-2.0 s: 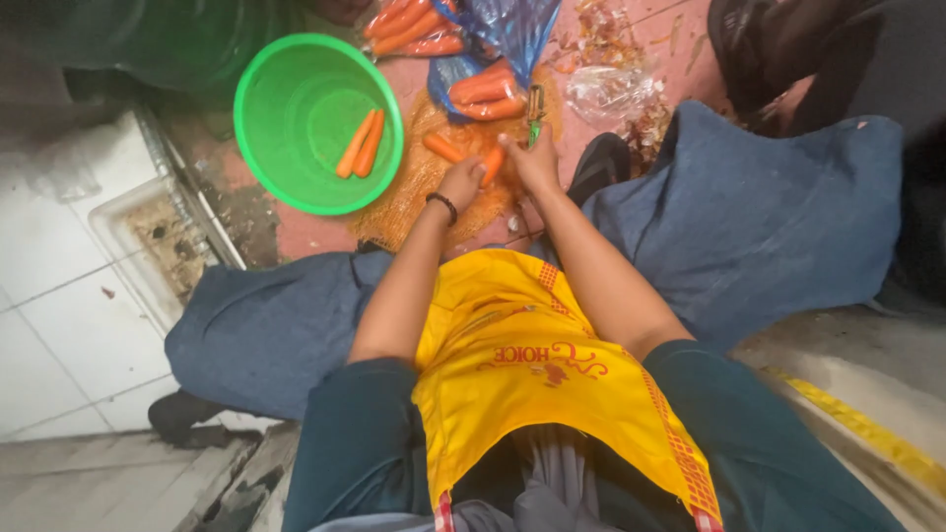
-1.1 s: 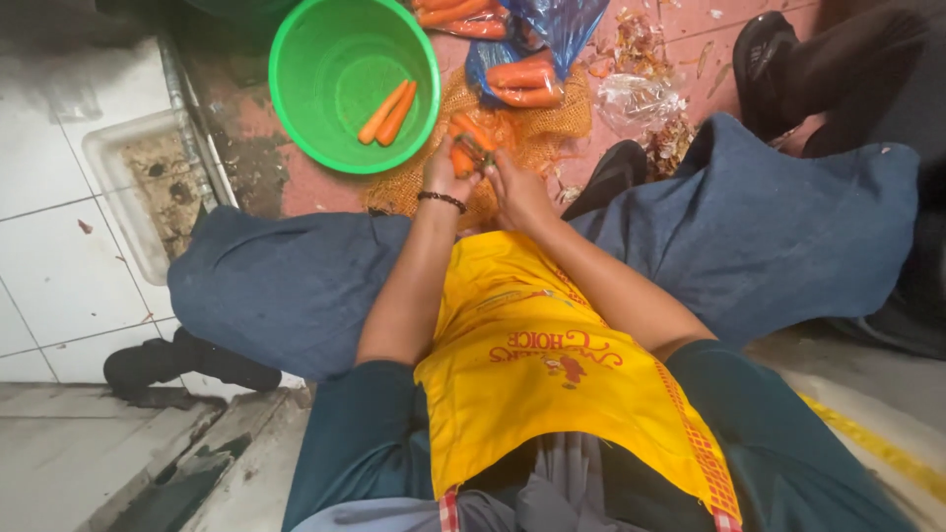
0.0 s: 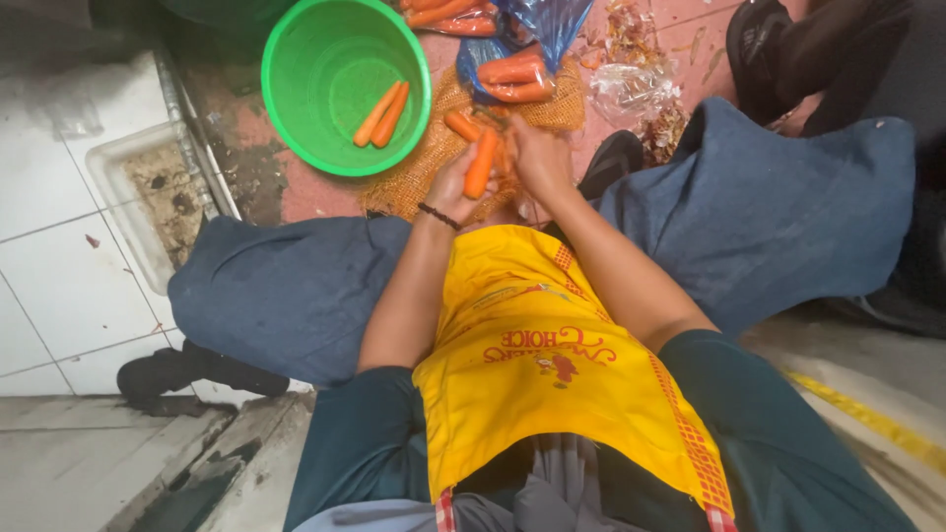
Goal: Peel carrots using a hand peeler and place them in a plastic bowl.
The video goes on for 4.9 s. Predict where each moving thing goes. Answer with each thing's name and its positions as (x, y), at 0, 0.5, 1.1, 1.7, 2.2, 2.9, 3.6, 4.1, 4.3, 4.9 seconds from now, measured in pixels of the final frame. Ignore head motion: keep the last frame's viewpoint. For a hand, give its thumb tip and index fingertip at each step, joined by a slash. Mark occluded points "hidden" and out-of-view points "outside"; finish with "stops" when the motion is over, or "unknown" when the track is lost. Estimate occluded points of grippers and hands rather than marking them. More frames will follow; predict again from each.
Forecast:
green-handled peeler: (500, 124) (462, 161) (465, 159) (502, 138) (510, 123) (504, 136) (462, 168) (469, 154) stops
short thick carrot: (480, 163) (443, 142) (446, 144) (470, 156) (476, 163) (460, 152) (440, 143) (451, 149) (458, 148) (459, 152)
left hand: (470, 141)/(488, 143) (425, 132)/(438, 125) (432, 132)/(443, 126) (451, 136)/(467, 125) (459, 142)/(474, 130) (444, 133)/(462, 126) (426, 129)/(448, 124) (438, 132)/(450, 117) (445, 131)/(452, 119) (448, 135)/(457, 129)
right hand: (506, 143)/(508, 135) (479, 176)/(479, 166) (485, 168)/(492, 155) (509, 146)/(516, 138) (506, 138)/(513, 132) (509, 145)/(516, 136) (484, 172)/(491, 161) (500, 166)/(501, 142) (484, 175)/(484, 157) (484, 172)/(489, 161)

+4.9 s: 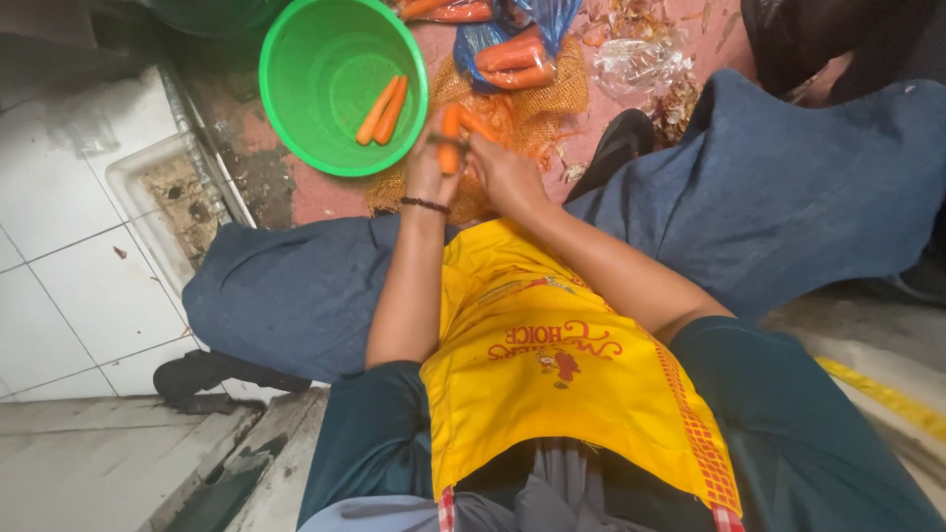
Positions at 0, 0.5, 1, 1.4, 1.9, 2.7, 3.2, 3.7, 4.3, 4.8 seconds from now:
green-handled peeler: (454, 142) (449, 157) (444, 166) (489, 108) (482, 100) (444, 165) (455, 146) (444, 167) (496, 105) (469, 109)
short thick carrot: (449, 139) (443, 137) (430, 135) (456, 141) (467, 154) (433, 137) (440, 142) (437, 136) (459, 145) (458, 152)
left hand: (436, 123)/(446, 115) (428, 123)/(439, 109) (415, 124)/(426, 109) (438, 121)/(459, 117) (451, 132)/(467, 124) (418, 124)/(428, 107) (424, 124)/(442, 117) (425, 122)/(434, 105) (444, 130)/(457, 115) (444, 130)/(451, 117)
right hand: (472, 159)/(477, 146) (468, 169)/(469, 160) (465, 174)/(467, 160) (496, 131)/(504, 119) (490, 127)/(498, 120) (469, 171)/(469, 154) (480, 158)/(486, 145) (459, 177)/(461, 161) (502, 126)/(511, 116) (486, 139)/(486, 132)

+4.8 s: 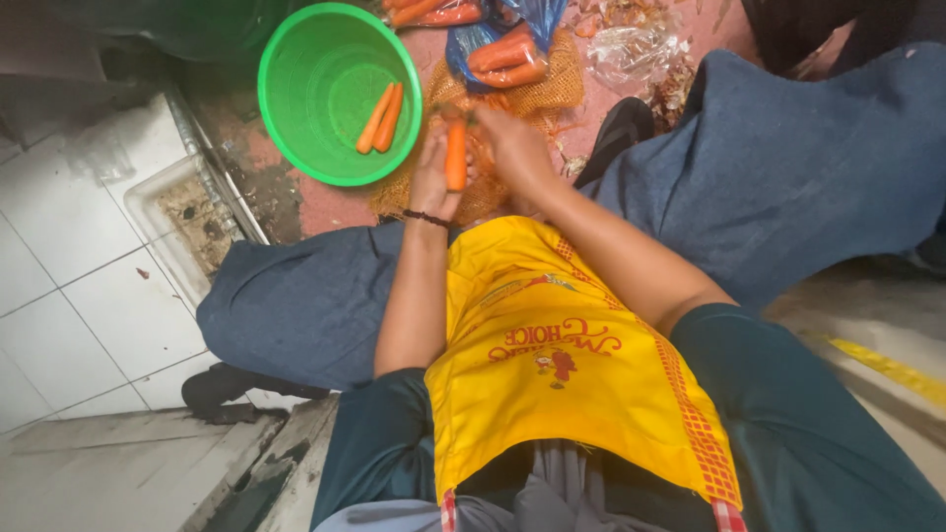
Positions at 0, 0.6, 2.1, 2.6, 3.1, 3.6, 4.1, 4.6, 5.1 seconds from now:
green-handled peeler: (460, 111) (460, 106) (432, 171) (459, 128) (473, 97) (454, 110) (446, 136) (442, 143) (455, 126)
short thick carrot: (455, 154) (454, 154) (420, 140) (435, 151) (453, 153) (450, 157) (443, 153) (440, 150) (449, 154)
left hand: (439, 133)/(446, 119) (434, 134)/(444, 118) (406, 128)/(407, 108) (416, 125)/(435, 116) (439, 132)/(453, 122) (436, 133)/(445, 121) (423, 130)/(437, 118) (423, 126)/(437, 114) (431, 135)/(441, 118)
right hand: (480, 139)/(479, 133) (480, 137)/(481, 128) (459, 176)/(460, 160) (477, 136)/(479, 129) (484, 121)/(486, 110) (470, 136)/(473, 125) (463, 155)/(460, 134) (461, 159)/(463, 146) (475, 143)/(476, 131)

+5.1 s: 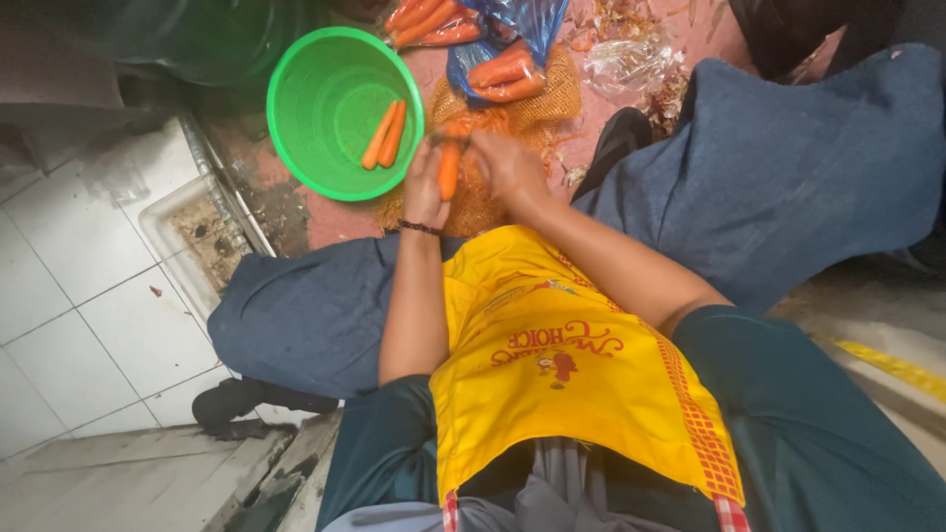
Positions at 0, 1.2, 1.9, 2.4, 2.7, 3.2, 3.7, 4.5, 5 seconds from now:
green-handled peeler: (454, 139) (483, 115) (485, 119) (492, 120) (501, 123) (488, 153) (487, 143) (532, 93) (533, 142)
short thick carrot: (449, 167) (469, 147) (469, 142) (465, 146) (474, 142) (376, 145) (370, 118) stops
long tapered carrot: (460, 129) (460, 129) (460, 129) (460, 129) (460, 129) (460, 129) (473, 152) (490, 184) (451, 160)
left hand: (431, 148)/(441, 132) (464, 150)/(468, 143) (465, 148)/(467, 139) (457, 144)/(468, 145) (475, 152)/(475, 145) (416, 144)/(354, 151) (468, 175)/(462, 163) (494, 164)/(499, 166) (470, 151)/(472, 154)
right hand: (474, 155)/(474, 144) (494, 139)/(500, 134) (499, 135)/(499, 130) (497, 138)/(502, 135) (503, 141)/(507, 135) (504, 157)/(502, 153) (494, 157)/(500, 150) (514, 111)/(524, 125) (516, 172)/(521, 168)

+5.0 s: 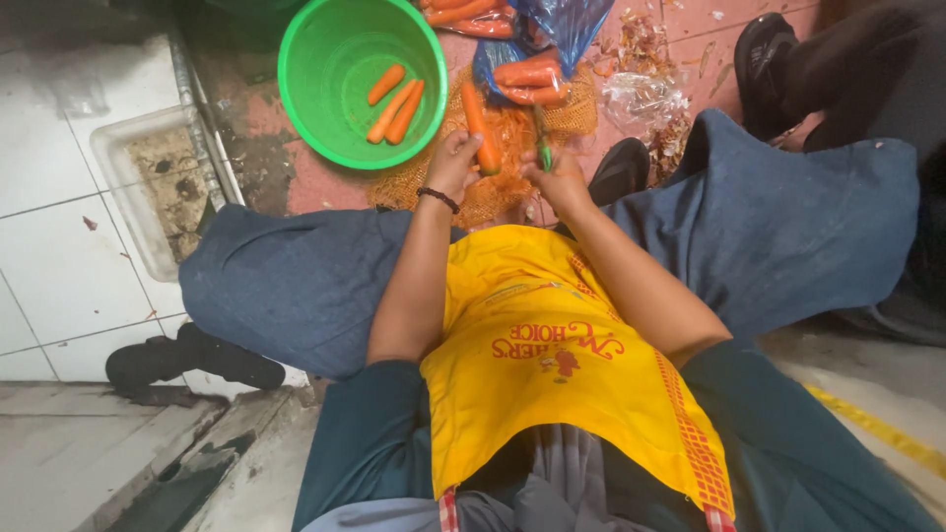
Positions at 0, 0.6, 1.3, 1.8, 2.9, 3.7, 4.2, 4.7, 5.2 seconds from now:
green-handled peeler: (541, 139) (554, 110) (535, 132) (528, 137) (535, 120) (466, 170) (479, 149) (519, 108) (467, 169)
long tapered carrot: (479, 127) (501, 138) (381, 70) (402, 98) (499, 136) (444, 146) (465, 145) (493, 160) (448, 149)
left hand: (478, 135)/(478, 140) (499, 144)/(501, 149) (402, 92)/(383, 65) (421, 129)/(402, 110) (509, 161)/(499, 160) (425, 138)/(442, 133) (445, 138)/(461, 132) (480, 148)/(497, 130) (431, 143)/(448, 135)
right hand: (520, 164)/(524, 162) (541, 129)/(543, 132) (525, 154)/(541, 146) (522, 159)/(538, 149) (537, 146)/(542, 140) (484, 184)/(491, 179) (493, 168)/(503, 166) (525, 134)/(530, 128) (489, 180)/(495, 174)

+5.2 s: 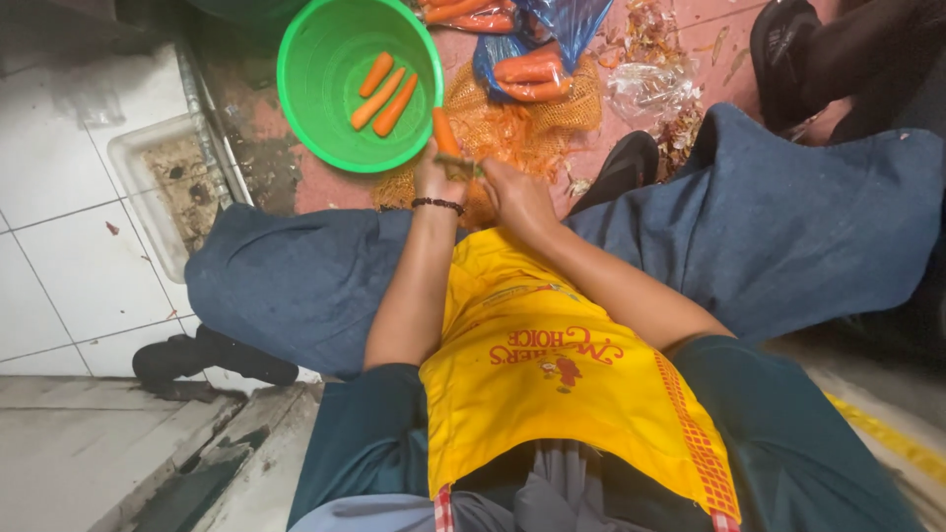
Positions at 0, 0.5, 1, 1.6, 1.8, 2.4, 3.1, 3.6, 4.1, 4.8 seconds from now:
green-handled peeler: (461, 164) (479, 143) (464, 169) (474, 157) (536, 83) (497, 119) (508, 107) (528, 86) (468, 157) (470, 157)
long tapered carrot: (446, 142) (460, 149) (462, 131) (470, 135) (491, 150) (475, 145) (485, 137) (501, 147) (454, 127) (451, 127)
left hand: (428, 137)/(446, 128) (436, 137)/(453, 126) (451, 125)/(467, 115) (458, 134)/(472, 120) (472, 139)/(491, 126) (455, 131)/(470, 126) (485, 129)/(488, 123) (481, 134)/(496, 121) (434, 123)/(457, 124) (437, 124)/(453, 118)
right hand: (484, 176)/(490, 169) (491, 169)/(496, 161) (491, 172)/(496, 164) (497, 164)/(505, 156) (539, 110)/(545, 102) (504, 144)/(513, 141) (521, 128)/(531, 122) (532, 111)/(537, 102) (484, 171)/(492, 163) (491, 170)/(499, 164)

